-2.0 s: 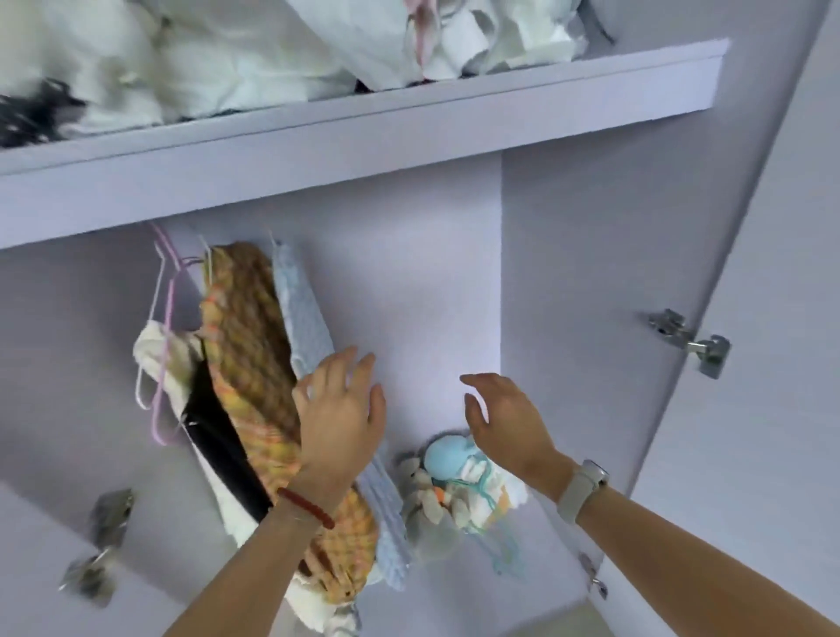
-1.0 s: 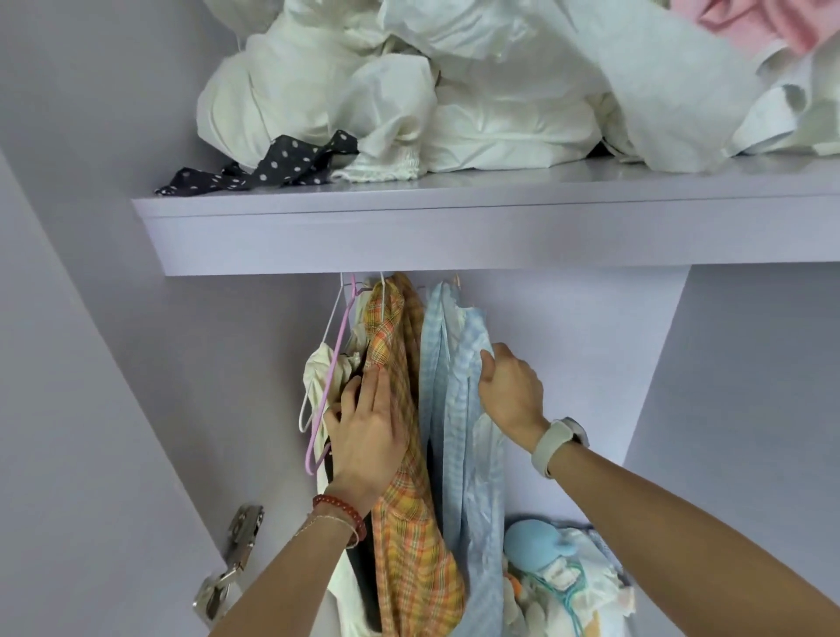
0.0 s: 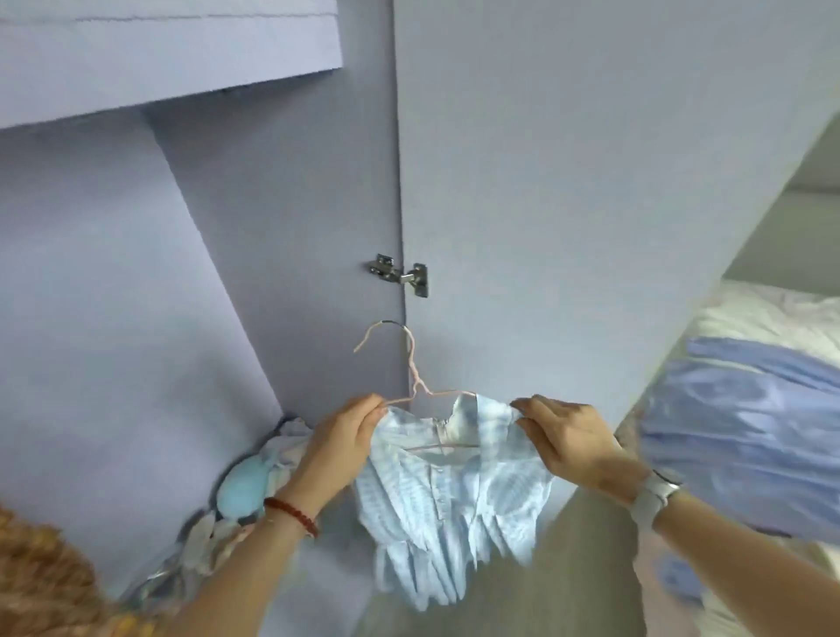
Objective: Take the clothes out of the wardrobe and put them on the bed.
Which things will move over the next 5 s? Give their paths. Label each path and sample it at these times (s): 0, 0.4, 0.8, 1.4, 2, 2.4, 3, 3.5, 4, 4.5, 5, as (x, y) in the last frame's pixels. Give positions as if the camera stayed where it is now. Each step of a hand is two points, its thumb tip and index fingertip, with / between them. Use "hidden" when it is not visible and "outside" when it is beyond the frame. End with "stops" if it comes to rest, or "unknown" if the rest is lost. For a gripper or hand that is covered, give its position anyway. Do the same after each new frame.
light blue checked dress on hanger: (453, 499) (619, 558) outside outside (758, 338) (742, 294) outside (785, 362) stops
left hand: (377, 408)/(379, 418) (647, 470)/(651, 480) outside outside (806, 235)/(787, 221) (800, 208)/(779, 197) outside outside (825, 327)/(816, 309) (671, 477)/(658, 455) (409, 602)/(369, 576)
right hand: (520, 413)/(513, 411) (757, 548)/(753, 516) outside outside outside outside outside outside outside (699, 455)/(677, 440) (466, 523)/(436, 507)

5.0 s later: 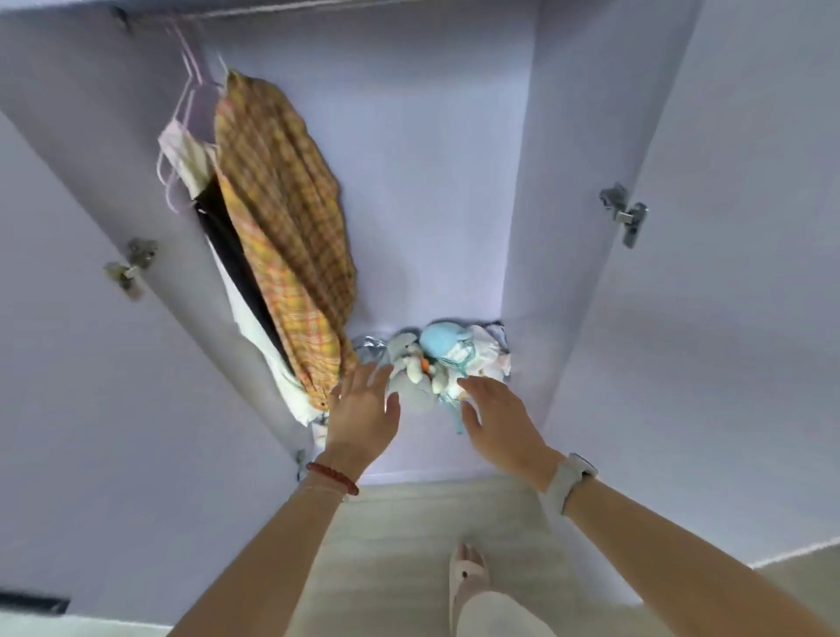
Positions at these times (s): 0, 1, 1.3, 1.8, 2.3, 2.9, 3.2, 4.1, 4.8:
orange plaid shirt on hanger: (289, 236) (249, 191) (260, 195) (302, 225) (394, 347) outside outside outside outside
left hand: (392, 389)/(389, 358) (189, 167)/(168, 127) (197, 172)/(174, 132) (223, 166)/(224, 142) (404, 261)/(420, 249) outside unknown
right hand: (465, 400)/(460, 375) (240, 148)/(243, 116) (248, 120)/(261, 123) (329, 185)/(338, 200) (447, 331)/(451, 343) outside unknown

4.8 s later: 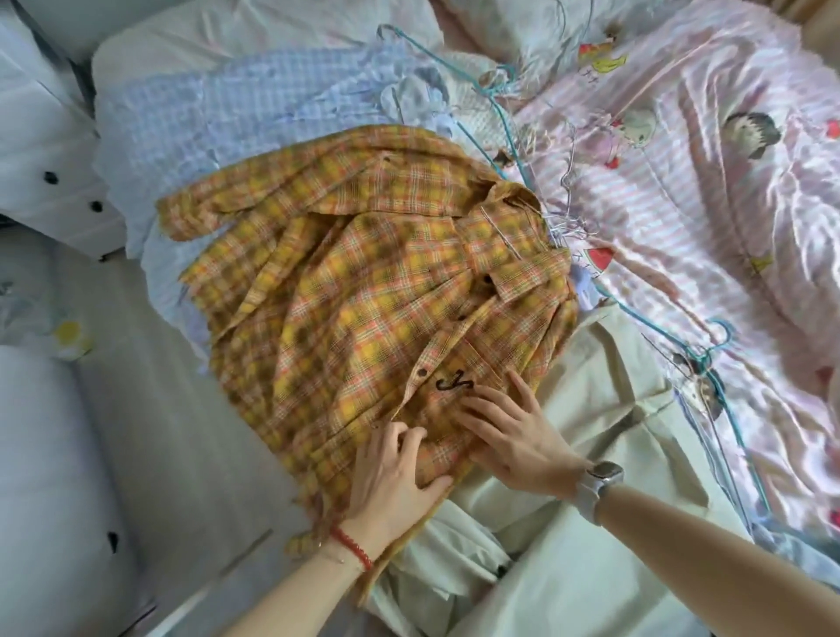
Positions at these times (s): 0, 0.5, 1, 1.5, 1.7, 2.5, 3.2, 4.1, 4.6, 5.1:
orange plaid shirt on hanger: (381, 309) (362, 273) (337, 258) stops
left hand: (448, 472)/(423, 433) (309, 344)/(311, 334) (267, 528)/(242, 481) outside unknown
right hand: (469, 449)/(458, 415) (401, 329)/(386, 312) (357, 498)/(333, 444) outside unknown

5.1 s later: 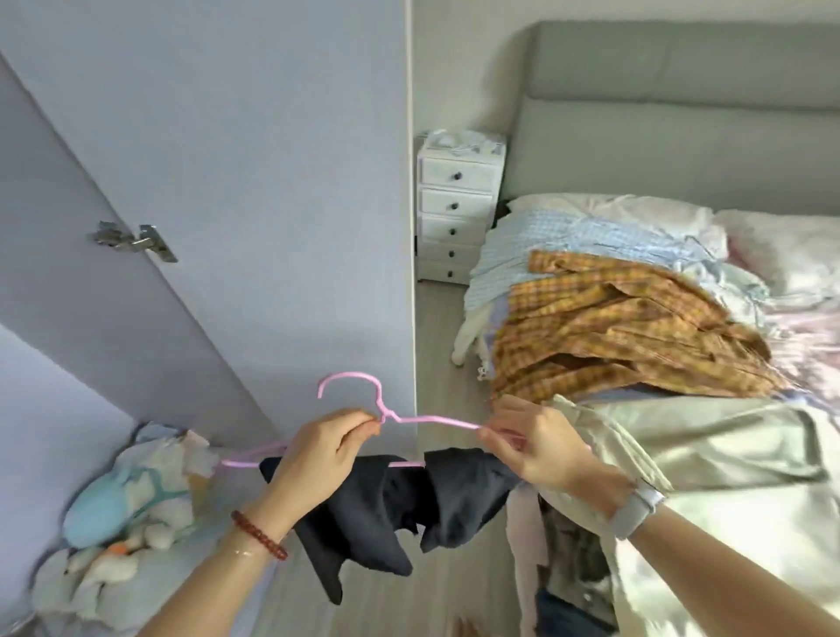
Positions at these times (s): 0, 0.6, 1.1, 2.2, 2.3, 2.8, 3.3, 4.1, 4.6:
black trousers on pink hanger: (394, 506) (604, 458) (764, 426) (757, 505) (735, 513) stops
left hand: (369, 426)/(381, 428) (663, 378)/(660, 375) outside (802, 540)/(792, 480) (796, 537)/(790, 482) (711, 429)/(713, 402) (282, 393)/(274, 376) unknown
right hand: (481, 425)/(490, 441) (700, 393)/(700, 398) outside outside outside (772, 447)/(777, 431) (372, 379)/(363, 354) outside unknown

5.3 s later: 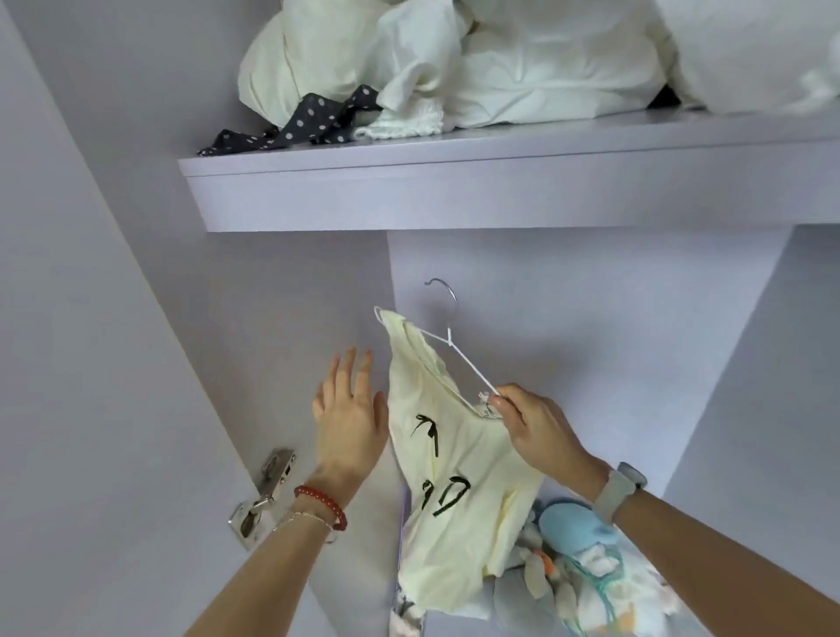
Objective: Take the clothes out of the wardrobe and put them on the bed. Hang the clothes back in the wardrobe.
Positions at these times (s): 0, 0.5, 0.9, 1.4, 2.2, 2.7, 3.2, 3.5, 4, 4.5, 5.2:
cream dress with black bows on hanger: (453, 479) outside outside hidden hidden hidden hidden hidden hidden hidden hidden
left hand: (376, 394)/(364, 353) (643, 605)/(620, 604) outside unknown
right hand: (494, 397)/(489, 402) outside unknown

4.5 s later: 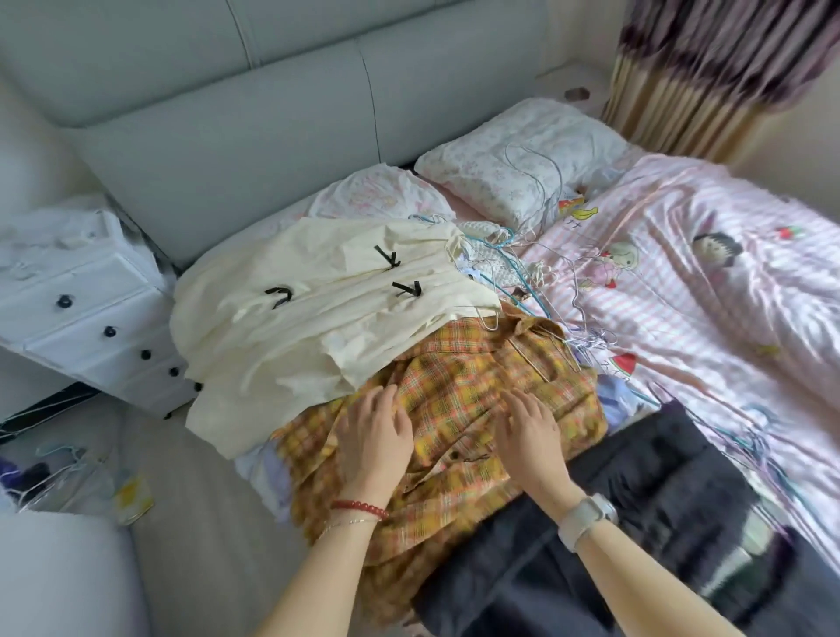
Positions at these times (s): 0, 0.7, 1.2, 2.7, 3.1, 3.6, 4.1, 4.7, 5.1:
left hand: (400, 404)/(394, 380) outside outside outside outside unknown
right hand: (499, 412)/(501, 389) outside outside outside outside unknown

